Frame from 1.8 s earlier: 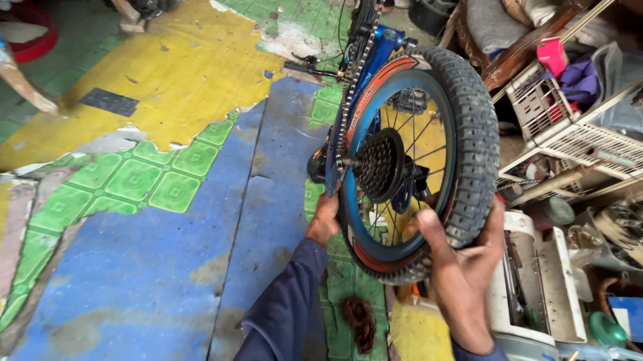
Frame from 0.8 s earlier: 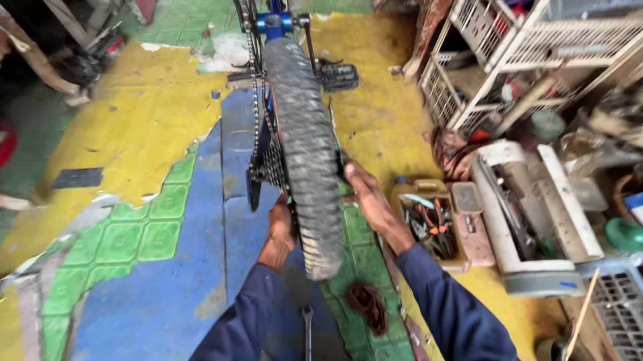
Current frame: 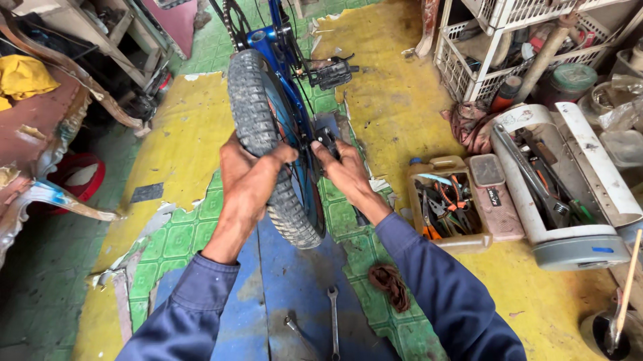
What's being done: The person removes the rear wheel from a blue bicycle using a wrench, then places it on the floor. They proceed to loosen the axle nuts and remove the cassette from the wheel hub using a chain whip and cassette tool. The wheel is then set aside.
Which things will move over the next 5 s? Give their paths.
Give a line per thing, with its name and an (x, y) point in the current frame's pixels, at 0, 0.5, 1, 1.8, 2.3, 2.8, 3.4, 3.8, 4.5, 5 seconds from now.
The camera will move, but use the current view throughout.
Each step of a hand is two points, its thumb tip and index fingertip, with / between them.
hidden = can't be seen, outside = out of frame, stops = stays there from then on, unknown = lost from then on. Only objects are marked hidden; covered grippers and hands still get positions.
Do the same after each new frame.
bicycle wheel with blue rim and knobby tire: (278, 150) (269, 149) (257, 150) (260, 147) (260, 148) (261, 149) (263, 155) (255, 155) (253, 143) (265, 147)
black kickstand: (342, 175) (339, 186) (334, 179) (335, 179) (330, 166) (325, 156) (325, 163) (321, 168) (313, 151) (326, 159)
left hand: (293, 150)/(280, 131) (283, 148)/(269, 123) (276, 130)/(264, 113) (276, 133)/(263, 115) (275, 139)/(259, 122) (278, 147)/(260, 119) (280, 165)/(260, 138) (277, 169)/(256, 147) (267, 160)/(249, 147) (271, 174)/(256, 157)
right hand: (316, 146)/(315, 150) (312, 146)/(318, 155) (310, 143)/(313, 151) (310, 147)/(314, 149) (308, 149)/(314, 139) (315, 164)/(318, 137) (316, 177)/(317, 144) (317, 184)/(315, 144) (346, 147)/(338, 142) (325, 144)/(317, 121)

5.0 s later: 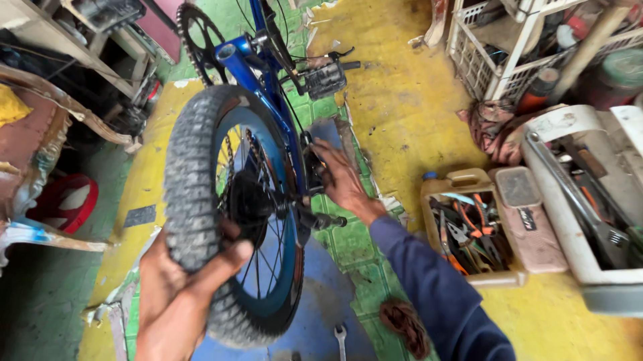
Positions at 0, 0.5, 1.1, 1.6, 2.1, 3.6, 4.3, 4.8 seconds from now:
bicycle wheel with blue rim and knobby tire: (236, 213) (225, 212) (221, 220) (207, 192) (214, 192) (213, 184) (230, 202) (225, 221)
black kickstand: (318, 221) (317, 215) (314, 202) (270, 192) (272, 194) (256, 206) (286, 209) (292, 240)
left hand: (246, 250)/(225, 228) (216, 271)/(193, 232) (234, 285)/(214, 258) (241, 261)/(220, 202) (247, 264)/(227, 203) (246, 260)/(224, 199) (266, 248)/(242, 217) (262, 233)/(239, 200)
right hand: (323, 171)/(311, 145) (319, 173)/(309, 163) (318, 167)/(314, 159) (328, 170)/(319, 160) (321, 160)/(317, 160) (338, 168)/(336, 152) (348, 178)/(330, 160) (305, 216)/(294, 225)

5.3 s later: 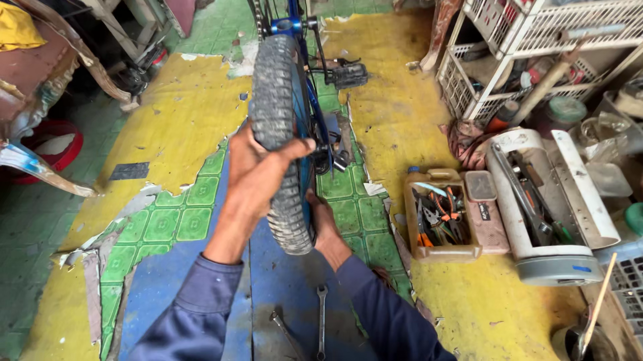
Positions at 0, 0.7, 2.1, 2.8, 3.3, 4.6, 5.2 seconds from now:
bicycle wheel with blue rim and knobby tire: (283, 146) (276, 146) (275, 156) (281, 156) (285, 154) (282, 157) (316, 144)
black kickstand: (340, 155) (337, 155) (336, 170) (340, 169) (339, 168) (340, 170) hidden
left hand: (308, 143)/(295, 127) (301, 120)/(291, 114) (301, 153)/(287, 142) (307, 150)/(291, 120) (309, 147)/(295, 120) (263, 123)/(251, 121) (259, 153)/(274, 153)
right hand: (303, 183)/(282, 181) (303, 198)/(298, 207) (306, 207)/(299, 214) (308, 207)/(287, 207) (306, 206)/(287, 206) (308, 185)/(293, 186) (375, 185)/(352, 158)

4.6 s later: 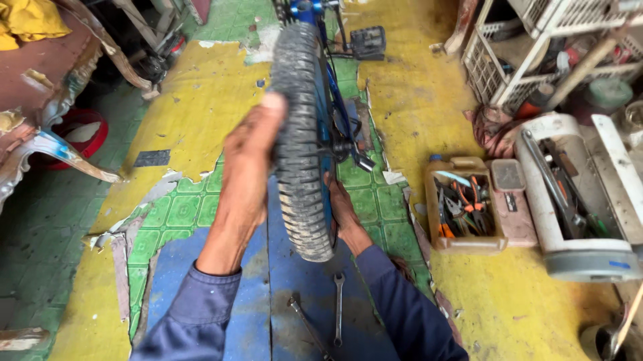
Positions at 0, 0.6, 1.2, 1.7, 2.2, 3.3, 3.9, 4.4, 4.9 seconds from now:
bicycle wheel with blue rim and knobby tire: (303, 144) (338, 132) (308, 143) (308, 144) (314, 143) (298, 130) (311, 143) stops
black kickstand: (362, 158) hidden hidden hidden hidden hidden (375, 163) (365, 167) (367, 168)
bicycle chain: hidden (294, 73) (288, 73) (287, 80) (277, 110) hidden hidden hidden hidden
left hand: (286, 110)/(274, 108) (280, 141)/(295, 141) (294, 140)/(285, 136) (270, 149)/(268, 145) (294, 159)/(290, 150) (286, 171)/(285, 170) (297, 150)/(280, 124) (322, 154)/(306, 144) (322, 150)/(308, 141)
right hand: (329, 173)/(313, 174) (401, 174)/(376, 146) (312, 160)/(318, 157) (313, 160)/(323, 154) (306, 168)/(321, 150) (268, 199)/(297, 164) (359, 177)/(350, 174) (338, 148)/(314, 143) (337, 146)/(316, 141)

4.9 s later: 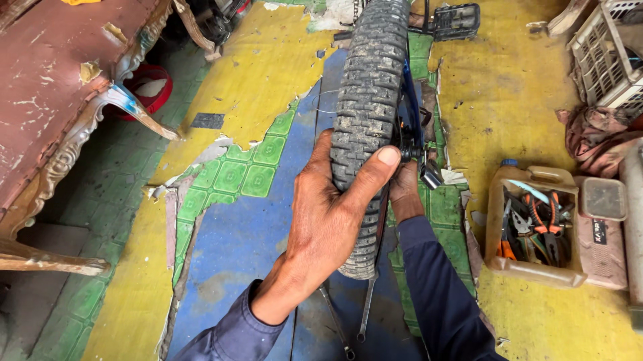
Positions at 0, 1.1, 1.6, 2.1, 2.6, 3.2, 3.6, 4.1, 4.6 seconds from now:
bicycle wheel with blue rim and knobby tire: (368, 135) (361, 147) (351, 165) (360, 168) (371, 190) (360, 232) (380, 197) (382, 189) (380, 190)
black kickstand: (430, 170) (425, 178) (422, 194) (423, 192) (422, 211) (422, 217) (418, 221) (419, 222) (400, 209)
left hand: (387, 156)/(370, 138) (394, 145)/(376, 128) (374, 197)/(363, 171) (383, 190)/(373, 163) (391, 261)/(324, 214) (363, 336)/(355, 298) (387, 305)/(362, 263) (393, 226)/(370, 204) (387, 229)/(370, 210)
right hand: (396, 136)/(373, 126) (386, 145)/(363, 140) (410, 148)/(365, 145) (405, 141)/(369, 136) (412, 157)/(383, 150) (405, 158)/(392, 144) (387, 229)/(393, 212) (406, 236)/(434, 233) (404, 164)/(413, 158)

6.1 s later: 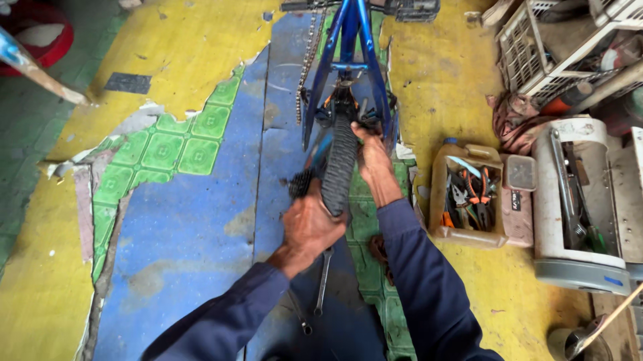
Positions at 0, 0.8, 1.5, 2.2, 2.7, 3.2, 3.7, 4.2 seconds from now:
bicycle wheel with blue rim and knobby tire: (335, 172) (291, 225) (280, 224) (273, 238) (275, 238) (310, 253) (303, 255) (304, 256)
black kickstand: hidden (334, 234) (327, 234) (310, 228) (308, 231) (339, 248) (328, 241) (335, 248)
left hand: (342, 211)/(321, 187) (271, 231)/(266, 216) (254, 222)/(247, 212) (236, 237)/(227, 236) (242, 234)/(233, 234) (318, 211)/(295, 220) (275, 257)/(281, 264) (289, 265)/(293, 262)
right hand: (349, 115)/(357, 101) (333, 254)/(320, 227) (329, 245)/(329, 233) (308, 230)/(308, 218) (297, 220)/(307, 219) (341, 236)/(349, 246) (333, 233)/(340, 242) (333, 231)/(343, 241)

